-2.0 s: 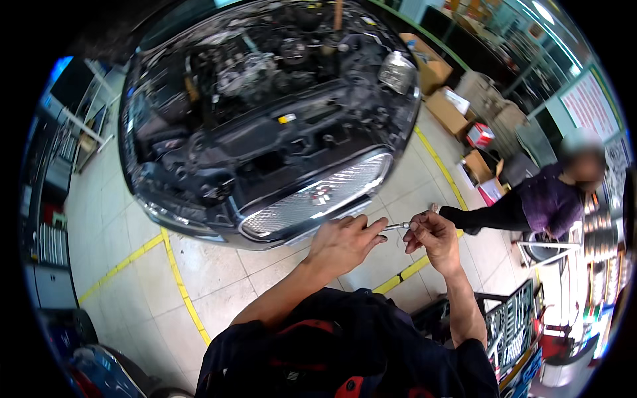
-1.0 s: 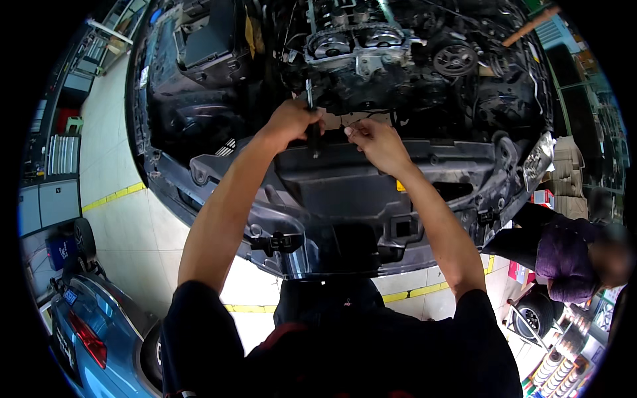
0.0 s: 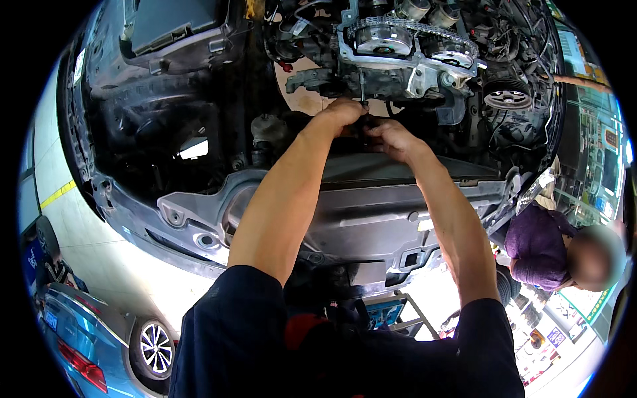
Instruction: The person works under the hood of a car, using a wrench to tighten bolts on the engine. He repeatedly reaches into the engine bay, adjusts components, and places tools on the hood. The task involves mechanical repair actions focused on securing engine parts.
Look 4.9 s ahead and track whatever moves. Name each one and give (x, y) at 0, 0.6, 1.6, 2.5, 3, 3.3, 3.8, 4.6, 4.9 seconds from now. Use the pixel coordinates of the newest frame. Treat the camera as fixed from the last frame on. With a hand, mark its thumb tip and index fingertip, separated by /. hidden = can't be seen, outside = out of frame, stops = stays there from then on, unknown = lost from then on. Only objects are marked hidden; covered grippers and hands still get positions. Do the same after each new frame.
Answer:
black-handled socket driver: (363, 113) (368, 113) (374, 105) (376, 106) (373, 106) (377, 106) (376, 106) (374, 105) (363, 105)
left hand: (370, 107)/(371, 113) (376, 109)/(356, 106) (380, 104)/(368, 107) (386, 104)/(373, 107) (382, 105)/(367, 106) (379, 106)/(373, 104) (375, 107)/(364, 105) (382, 107)/(365, 106) (374, 108)/(357, 107)
right hand: (366, 131)/(359, 122) (359, 130)/(356, 127) (365, 120)/(359, 124) (370, 114)/(362, 117) (364, 124)/(359, 124) (370, 124)/(363, 122) (369, 125)/(366, 125) (370, 133)/(364, 133) (405, 105)/(401, 107)

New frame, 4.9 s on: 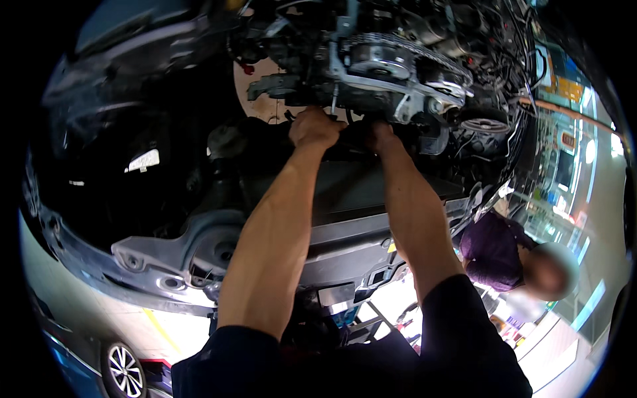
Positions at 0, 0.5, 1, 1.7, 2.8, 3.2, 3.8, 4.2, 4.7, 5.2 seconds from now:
black-handled socket driver: (331, 119) (331, 121) (335, 119) (340, 112) (443, 234) (474, 212) hidden hidden hidden hidden
left hand: (343, 124)/(323, 121) (341, 125)/(320, 119) (344, 125)/(322, 121) (343, 101)/(349, 114) (304, 115)/(298, 119) (277, 109)/(284, 113) (293, 111)/(300, 114) (291, 109)/(298, 107) (312, 108)/(309, 111) (317, 113)/(315, 117)
right hand: (370, 116)/(366, 118) (372, 106)/(348, 100) (369, 97)/(348, 89) (352, 104)/(341, 113) (441, 237)/(437, 235) (474, 202)/(472, 208) (490, 206)/(493, 206) (362, 145)/(362, 143) (310, 118)/(314, 117) (311, 116)/(315, 116)

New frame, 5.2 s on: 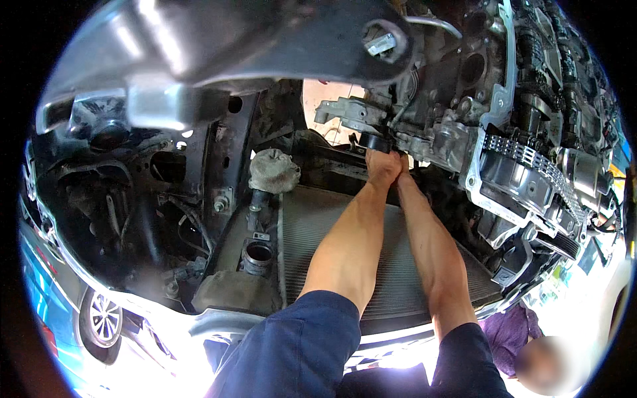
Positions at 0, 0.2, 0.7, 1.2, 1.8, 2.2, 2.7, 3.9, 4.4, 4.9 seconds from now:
left hand: (393, 154)/(388, 157) (392, 148)/(387, 144) (389, 146)/(388, 145) (388, 143)/(387, 142) (388, 139)/(387, 140) (398, 150)/(398, 146) (407, 194)/(403, 181) (430, 161)/(415, 158) (445, 238)/(430, 225) (454, 263)/(437, 245)
right hand: (383, 152)/(387, 152) (384, 149)/(388, 149) (383, 147)/(387, 148) (385, 148)/(388, 149) (401, 175)/(397, 176) (430, 157)/(427, 153) (480, 321)/(489, 313) (451, 326)/(466, 320) (454, 324)/(467, 319) (496, 325)/(499, 321)

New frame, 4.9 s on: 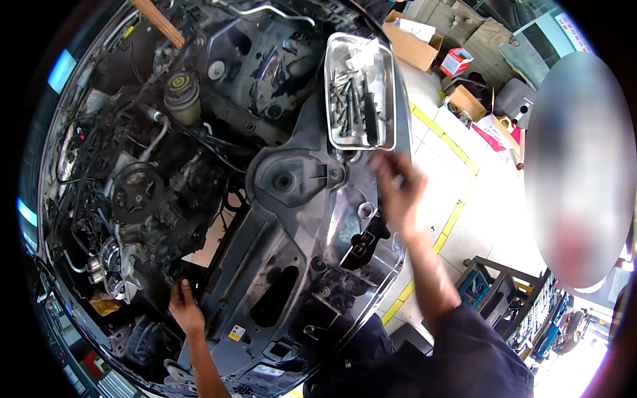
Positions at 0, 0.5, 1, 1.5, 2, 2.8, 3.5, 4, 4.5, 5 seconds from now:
small metal bolt: hidden (331, 83) (345, 74) (265, 267) (192, 285) (144, 294) (145, 271) (146, 263) (147, 270) (149, 271)
left hand: (179, 289)/(180, 289) (179, 294)/(181, 297) (175, 293)/(175, 292) (266, 278)/(259, 267) (175, 290)/(176, 287) (145, 295)/(148, 292) (146, 271)/(151, 272) (147, 266)/(149, 267) (147, 272)/(148, 272) (147, 273)/(152, 271)
right hand: (364, 175)/(364, 163) (335, 85)/(334, 78) (348, 68)/(344, 68) (261, 264)/(262, 257) (227, 244)/(221, 238) (242, 219)/(237, 199) (251, 207)/(248, 185) (254, 203)/(255, 179) (250, 211)/(252, 186) (250, 216)/(251, 193)

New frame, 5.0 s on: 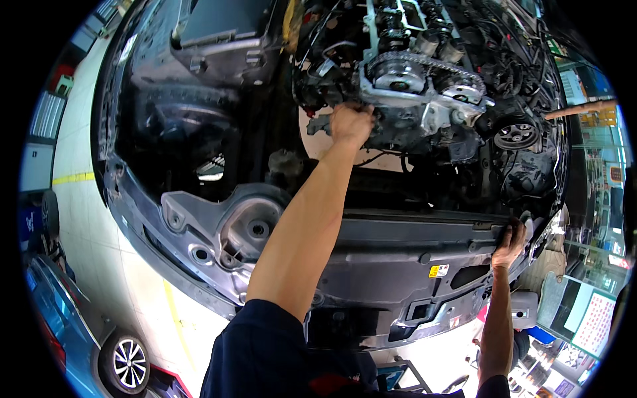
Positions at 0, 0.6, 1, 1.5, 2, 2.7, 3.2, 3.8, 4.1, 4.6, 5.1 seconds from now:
black-handled socket driver: hidden hidden hidden (544, 247) (558, 275) (390, 143) (375, 138) (373, 138) (366, 143) (369, 142) (373, 140)
left hand: (371, 108)/(366, 112) (362, 112)/(360, 116) (348, 106)/(345, 107) (300, 146)/(299, 151) (316, 153)/(299, 150) (367, 121)/(367, 131) (375, 124)/(371, 130) (375, 116)/(381, 128) (386, 115)/(379, 125) (389, 134)/(378, 143) (386, 136)/(373, 137)
right hand: (511, 227)/(514, 218) (508, 229)/(512, 221) (501, 229)/(510, 222) (534, 236)/(535, 244) (546, 258)/(540, 258) (377, 151)/(376, 157) (369, 150)/(361, 150) (373, 140)/(366, 137) (371, 149)/(365, 148) (373, 154)/(365, 149) (374, 157)/(371, 157)

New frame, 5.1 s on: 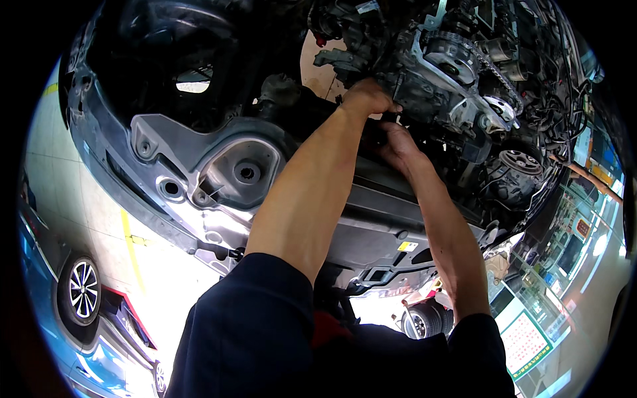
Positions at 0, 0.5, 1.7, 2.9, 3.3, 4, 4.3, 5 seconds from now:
black-handled socket driver: (390, 112) (393, 107) (394, 95) (395, 119) stops
left hand: (398, 107)/(384, 99) (397, 116)/(385, 107) (400, 79)/(396, 82) (410, 98)/(389, 98) (405, 101)/(391, 103) (410, 106)/(397, 105) (418, 98)/(402, 107) (416, 111)/(398, 109)
right hand: (378, 122)/(375, 120) (386, 112)/(378, 117) (378, 98)/(372, 109) (394, 116)/(386, 110) (400, 118)/(389, 115) (401, 112)/(386, 109) (405, 113)/(389, 111) (398, 112)/(383, 105)

